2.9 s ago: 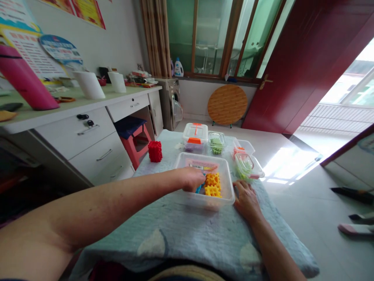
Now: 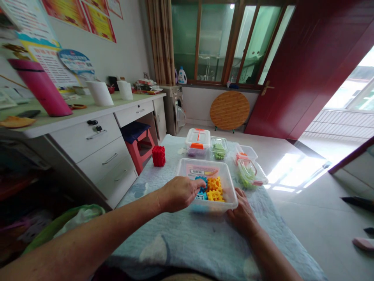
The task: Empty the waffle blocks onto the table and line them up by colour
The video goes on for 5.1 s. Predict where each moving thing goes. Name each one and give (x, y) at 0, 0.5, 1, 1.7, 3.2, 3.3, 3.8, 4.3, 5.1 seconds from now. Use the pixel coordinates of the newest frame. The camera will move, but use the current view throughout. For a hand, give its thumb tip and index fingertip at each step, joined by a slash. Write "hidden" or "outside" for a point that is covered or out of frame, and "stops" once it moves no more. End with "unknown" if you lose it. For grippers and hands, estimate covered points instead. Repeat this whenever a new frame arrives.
red waffle block cube: (158, 151) (158, 151) (160, 153) hidden hidden hidden hidden (189, 191) (189, 184)
left hand: (199, 191)/(204, 189) (198, 204)/(203, 201) (156, 162)/(169, 141) unknown
right hand: (227, 202)/(221, 199) (225, 206)/(221, 206) (226, 201)/(224, 203) (225, 201)/(223, 203) (225, 203)/(225, 206) (224, 202)/(225, 206) (223, 202)/(223, 205) (223, 202)/(224, 206) (223, 202)/(222, 203)

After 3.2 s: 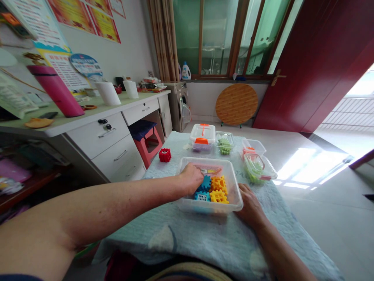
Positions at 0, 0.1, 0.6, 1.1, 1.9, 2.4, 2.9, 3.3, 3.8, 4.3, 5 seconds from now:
red waffle block cube: hidden hidden hidden (193, 185) (193, 177) stops
red waffle block cube: (165, 155) (165, 155) (165, 155) (165, 155) (165, 155) (165, 155) (165, 155) (165, 155) (166, 156) (167, 156) (184, 153)
left hand: (196, 187)/(197, 184) (196, 187)/(196, 183) (198, 184)/(201, 181) (195, 176)/(197, 176) (188, 201)/(191, 202) (186, 203)/(186, 207) (188, 199)/(189, 203) (177, 149)/(186, 148) (161, 163)/(174, 148) (162, 162)/(175, 149) (181, 165)/(195, 146)

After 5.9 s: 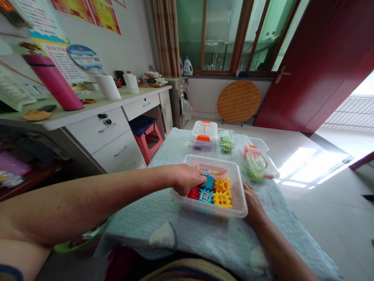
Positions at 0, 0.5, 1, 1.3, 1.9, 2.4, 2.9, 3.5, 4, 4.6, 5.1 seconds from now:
left hand: (186, 195)/(200, 191) (193, 197)/(196, 202) unknown

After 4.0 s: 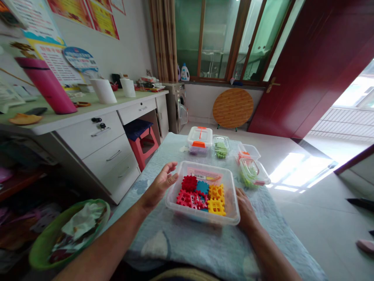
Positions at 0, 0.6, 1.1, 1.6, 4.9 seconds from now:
large clear plastic bin: (204, 194) (204, 192) (204, 192) (202, 191) (157, 151)
yellow waffle blocks: (217, 200) (217, 200) (217, 200) (214, 199) (206, 166)
left hand: (177, 173)/(178, 164) (175, 171)/(186, 168) (174, 172)/(184, 167) (175, 174)/(185, 169) (144, 155)/(148, 153)

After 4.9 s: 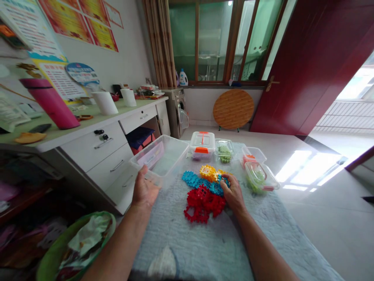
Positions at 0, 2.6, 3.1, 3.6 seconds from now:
large clear plastic bin: (160, 162) (176, 137) stops
clear box with orange latches: (202, 151) hidden hidden (184, 182)
clear lid with orange handle: (203, 140) hidden hidden (185, 175)

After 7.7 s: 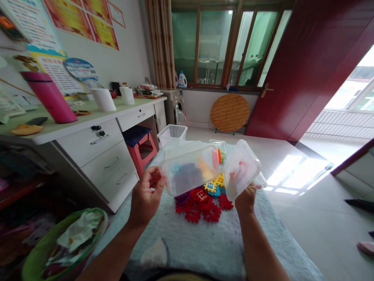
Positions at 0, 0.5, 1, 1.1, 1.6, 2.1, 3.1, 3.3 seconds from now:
clear box with orange latches: (190, 169) (194, 188) (195, 180) (194, 180) (195, 181) (198, 181) (197, 162) (197, 137)
clear lid with orange handle: (241, 169) (208, 167) (195, 168) (194, 169) (196, 171) (198, 172) (196, 155) (197, 129)
left hand: (167, 178)/(162, 170) (170, 174)/(172, 165) (171, 171)/(170, 166) (170, 168)/(172, 168) (177, 169)/(178, 168) (180, 174)/(176, 166) (175, 158)/(178, 156) (184, 141)/(182, 139)
right hand: (234, 175)/(234, 171) (223, 165)/(216, 160) (204, 163)/(200, 163) (203, 162)/(199, 163) (209, 165)/(208, 156) (219, 176)/(221, 165) (234, 176)/(232, 173) (229, 179)/(228, 176)

